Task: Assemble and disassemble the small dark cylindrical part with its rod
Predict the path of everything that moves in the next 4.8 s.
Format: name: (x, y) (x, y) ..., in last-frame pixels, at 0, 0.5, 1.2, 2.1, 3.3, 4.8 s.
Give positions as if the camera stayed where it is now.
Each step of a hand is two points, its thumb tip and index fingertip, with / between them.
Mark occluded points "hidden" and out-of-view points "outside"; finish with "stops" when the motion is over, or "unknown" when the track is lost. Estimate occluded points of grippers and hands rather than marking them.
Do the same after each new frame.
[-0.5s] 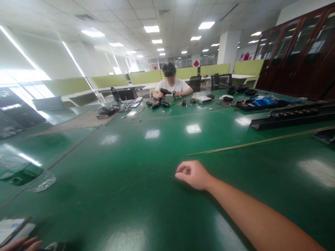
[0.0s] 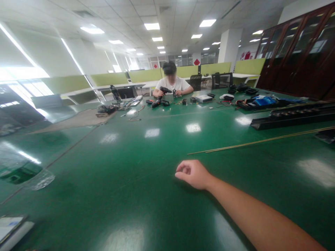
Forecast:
dark and silver cylindrical part with rod: (89, 203) (113, 177) (172, 165) stops
right hand: (176, 175)/(177, 174) (176, 175)/(177, 173) (183, 171)/(180, 159) (182, 171)/(179, 162) (182, 171)/(180, 161) (181, 168)/(180, 167)

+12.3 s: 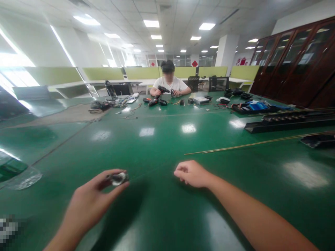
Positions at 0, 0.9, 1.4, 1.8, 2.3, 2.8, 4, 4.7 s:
dark and silver cylindrical part with rod: (118, 179) (174, 166) (175, 166) (175, 166) (176, 169) (176, 169) (177, 177) (177, 176)
left hand: (138, 178)/(135, 170) (178, 170)/(180, 164) (179, 171)/(177, 165) (179, 171)/(176, 165) (180, 174)/(177, 169) (180, 174)/(177, 169) (180, 180)/(177, 177) (178, 179)/(176, 175)
right hand: (176, 174)/(178, 177) (182, 172)/(179, 162) (183, 172)/(179, 166) (183, 170)/(180, 165) (183, 173)/(181, 171) (182, 173)/(181, 171) (186, 180)/(184, 177) (186, 179)/(185, 176)

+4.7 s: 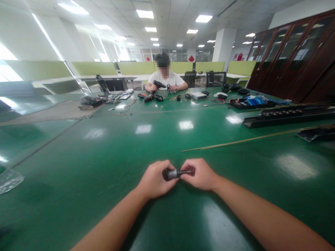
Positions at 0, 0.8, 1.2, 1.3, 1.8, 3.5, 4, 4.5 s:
dark and silver cylindrical part with rod: (173, 174) (171, 170) (170, 169) (170, 168) (169, 167) hidden hidden (55, 250)
left hand: (175, 178)/(173, 174) (174, 175)/(172, 169) (173, 173)/(171, 168) stops
right hand: (183, 177)/(183, 174) (184, 173)/(183, 171) (184, 171)/(184, 169) (184, 171)/(184, 169) (184, 169)/(184, 167) (180, 170)/(180, 168) (180, 171)/(180, 168) (177, 174)/(175, 172)

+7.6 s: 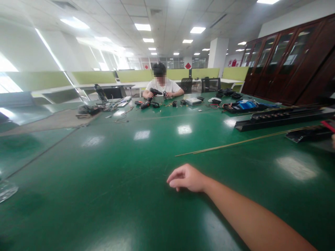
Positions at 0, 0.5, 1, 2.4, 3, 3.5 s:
dark and silver cylindrical part with rod: hidden hidden (109, 186) (163, 173) (165, 176) (165, 176)
right hand: (169, 187)/(167, 184) (168, 187)/(167, 184) (169, 186)/(168, 183) (175, 178)/(172, 169) (174, 179)/(170, 175) (174, 180)/(171, 177)

